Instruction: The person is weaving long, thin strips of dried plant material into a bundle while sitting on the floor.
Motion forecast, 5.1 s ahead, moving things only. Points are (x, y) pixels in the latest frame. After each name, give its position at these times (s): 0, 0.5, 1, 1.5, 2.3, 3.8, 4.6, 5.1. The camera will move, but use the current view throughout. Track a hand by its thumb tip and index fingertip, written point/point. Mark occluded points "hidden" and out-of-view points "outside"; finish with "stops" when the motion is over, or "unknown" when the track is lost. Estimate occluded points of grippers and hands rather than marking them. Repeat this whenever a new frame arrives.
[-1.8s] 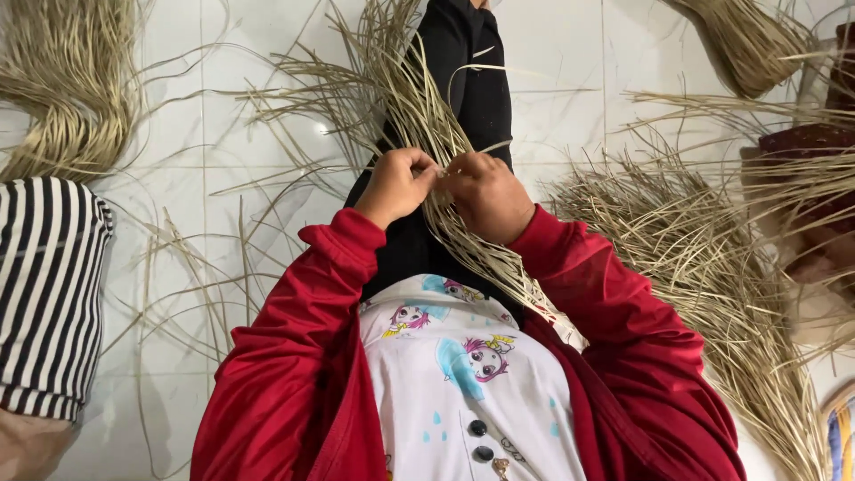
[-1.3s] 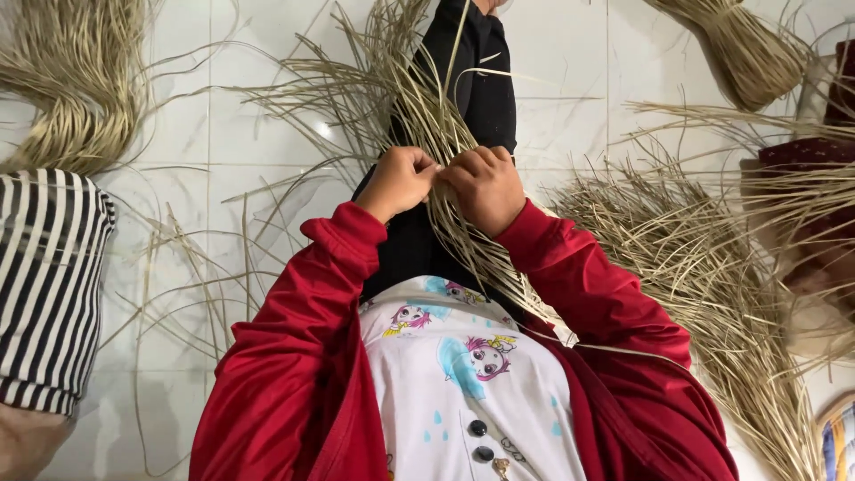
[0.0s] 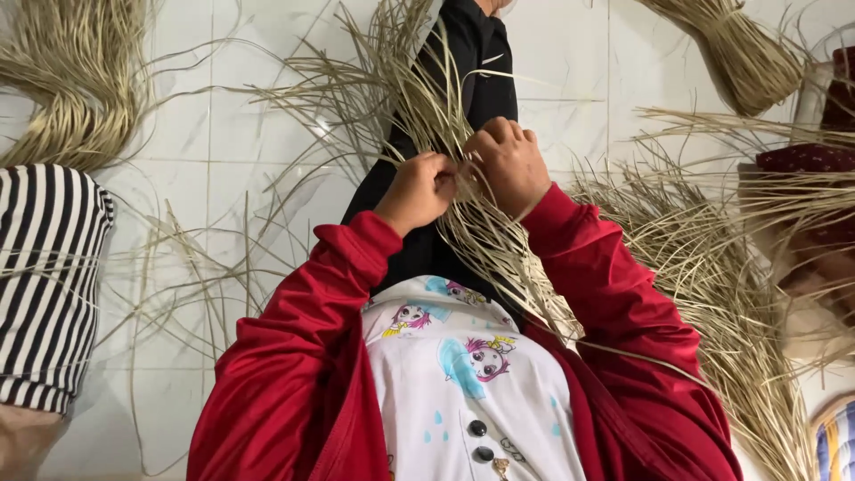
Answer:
single dried plant strip: hidden hidden hidden (601, 151) (461, 140) (459, 111) (325, 89) (439, 107)
left hand: (453, 180)/(457, 177) (461, 166)/(446, 183) (369, 113)/(357, 117) (322, 109)/(284, 107) (468, 144)/(451, 145) (469, 122)/(456, 103) (261, 44)/(272, 83) (443, 125)/(448, 137)
right hand: (468, 163)/(471, 160) (439, 240)/(449, 218) (602, 317)/(607, 323) (584, 174)/(580, 171) (467, 143)/(471, 139) (465, 132)/(459, 135) (574, 118)/(575, 120) (450, 105)/(439, 96)

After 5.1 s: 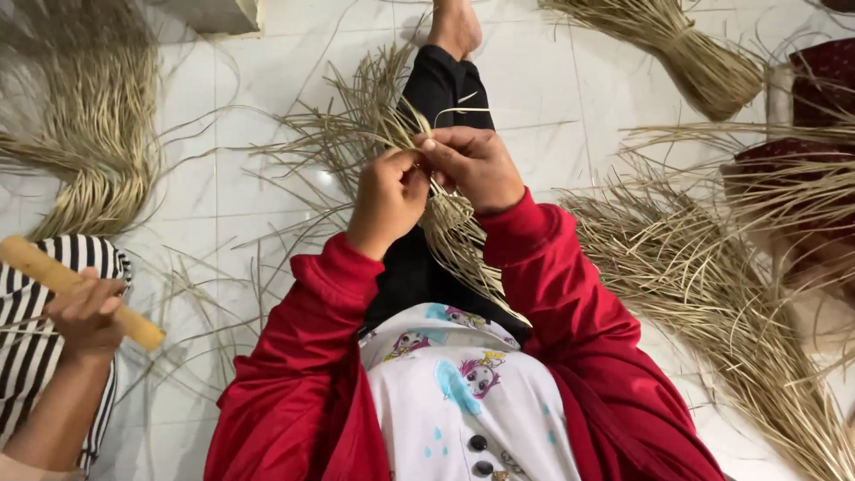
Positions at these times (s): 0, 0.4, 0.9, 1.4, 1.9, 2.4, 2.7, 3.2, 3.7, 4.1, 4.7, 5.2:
partly woven bundle of dried strips: (441, 203) (441, 203) (441, 203) (441, 203) (437, 204) (437, 204) (436, 205) (432, 203) (432, 207) (443, 215) (447, 214) (449, 219)
single dried plant strip: (418, 150) (419, 191) (402, 179) (419, 185) (435, 191) (435, 194) hidden hidden hidden hidden hidden hidden
left hand: (423, 166)/(430, 176) (355, 124)/(376, 124) (234, 122)/(233, 116) (385, 142)/(399, 151) (426, 193)/(425, 197) (426, 199)/(426, 198) (433, 202)/(428, 200) (428, 198)/(430, 201) (426, 201)/(430, 205) (444, 214)/(435, 212) (442, 209)/(436, 217) (444, 207)/(428, 228)
right hand: (428, 147)/(418, 139) (446, 208)/(433, 209) (574, 242)/(573, 242) (781, 69)/(765, 69) (441, 190)/(451, 190) (440, 192)/(447, 193) (429, 191)/(437, 190) (447, 214)/(435, 207) (436, 200)/(440, 205) (411, 170)/(379, 96) (456, 213)/(463, 209) (463, 225)/(463, 232)

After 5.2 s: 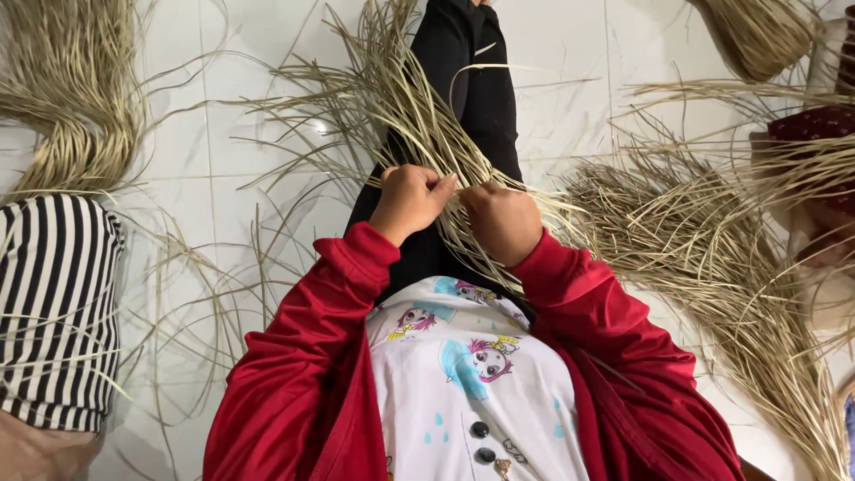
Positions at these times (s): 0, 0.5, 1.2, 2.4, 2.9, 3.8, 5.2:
partly woven bundle of dried strips: (457, 194) (456, 197) (463, 194) (466, 193) (465, 193) (465, 193) (478, 164)
left hand: (453, 181)/(435, 202) (457, 189)/(437, 201) (459, 184)/(432, 208) (467, 184)/(442, 197) (471, 182)/(439, 208) (478, 193)/(446, 197) (480, 186)/(467, 195)
right hand: (472, 201)/(471, 208) (467, 204)/(466, 175) (463, 207)/(460, 203) (456, 216)/(457, 220) (465, 198)/(482, 204) (477, 206)/(482, 213) (703, 293)/(714, 281)

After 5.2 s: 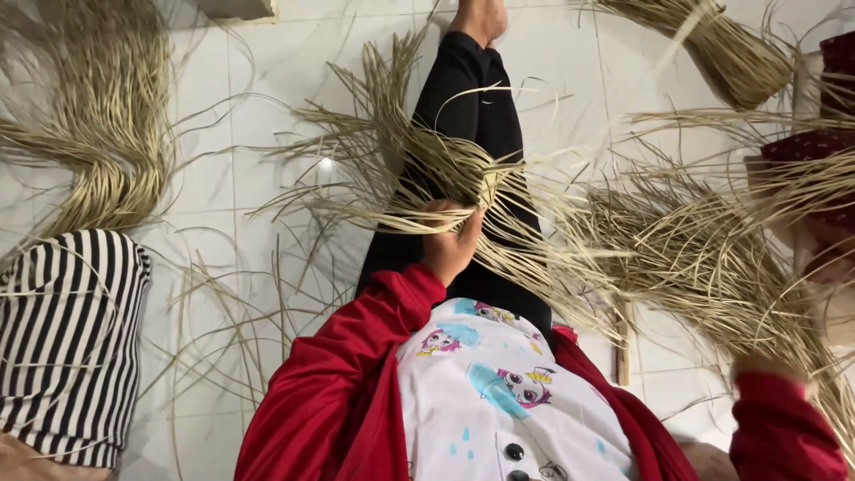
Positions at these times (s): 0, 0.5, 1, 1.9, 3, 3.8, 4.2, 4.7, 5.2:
partly woven bundle of dried strips: (481, 190) (482, 194) (487, 214) (471, 209) (475, 196) (475, 196) (472, 208) stops
left hand: (483, 210)/(471, 219) (462, 213)/(444, 200) (387, 148)/(419, 142) (389, 213)/(392, 212) (457, 203)/(456, 198) (464, 200)/(446, 221) (479, 226)/(454, 222) stops
right hand: (710, 308)/(720, 296) (460, 249)/(494, 200) (472, 260)/(482, 252) (457, 273)/(482, 233) (725, 275)/(715, 269) (495, 218)/(497, 221) (459, 237)/(461, 251) (480, 208)/(472, 209) (480, 213)/(476, 219)

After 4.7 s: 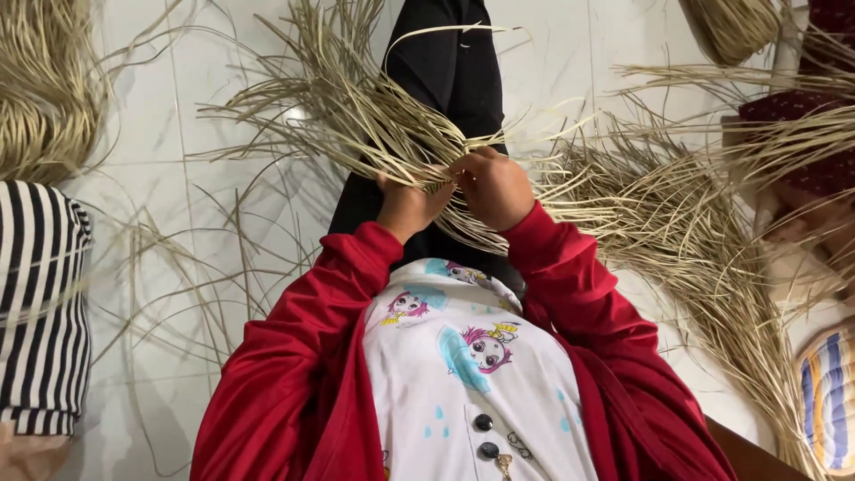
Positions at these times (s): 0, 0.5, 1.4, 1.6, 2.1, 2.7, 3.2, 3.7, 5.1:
partly woven bundle of dried strips: (452, 167) (448, 172) (464, 168) (465, 166) (433, 146) (449, 161) (446, 174) (444, 177) (454, 167)
left hand: (461, 185)/(443, 180) (458, 189)/(439, 182) (472, 186)/(446, 183) (471, 184)/(453, 181) (447, 210)/(424, 178) (436, 165)/(427, 166) (417, 210)/(415, 215) (429, 223)/(428, 227) (441, 182)/(429, 174)
right hand: (463, 173)/(454, 173) (463, 178)/(458, 185) (322, 257)/(330, 251) (323, 264)/(328, 257) (435, 188)/(418, 172) (471, 172)/(456, 164) (479, 182)/(452, 184) (461, 190)/(453, 196) (472, 176)/(470, 173)

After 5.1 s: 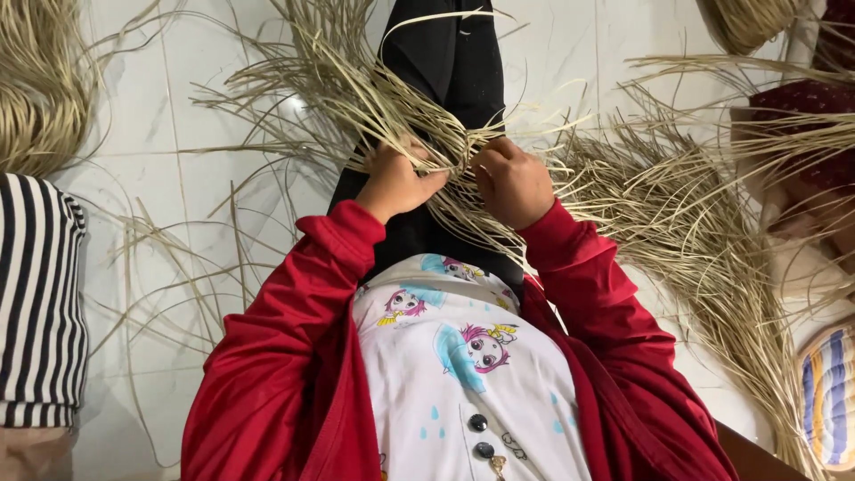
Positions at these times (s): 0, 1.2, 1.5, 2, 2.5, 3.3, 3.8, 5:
partly woven bundle of dried strips: (458, 160) (459, 153) (463, 153) (461, 149) (458, 155) (445, 165) (440, 173) (441, 174)
left hand: (445, 176)/(432, 167) (472, 175)/(434, 170) (474, 173)/(433, 175) (483, 166)/(446, 171) (459, 176)/(439, 172) (445, 193)/(429, 176) (422, 195)/(407, 185) (444, 196)/(414, 203)
right hand: (476, 169)/(474, 166) (469, 168)/(469, 170) (469, 170)/(469, 172) (468, 178)/(465, 175) (473, 178)/(463, 175) (461, 186)/(452, 182) (454, 187)/(455, 187) (444, 189)/(446, 191)

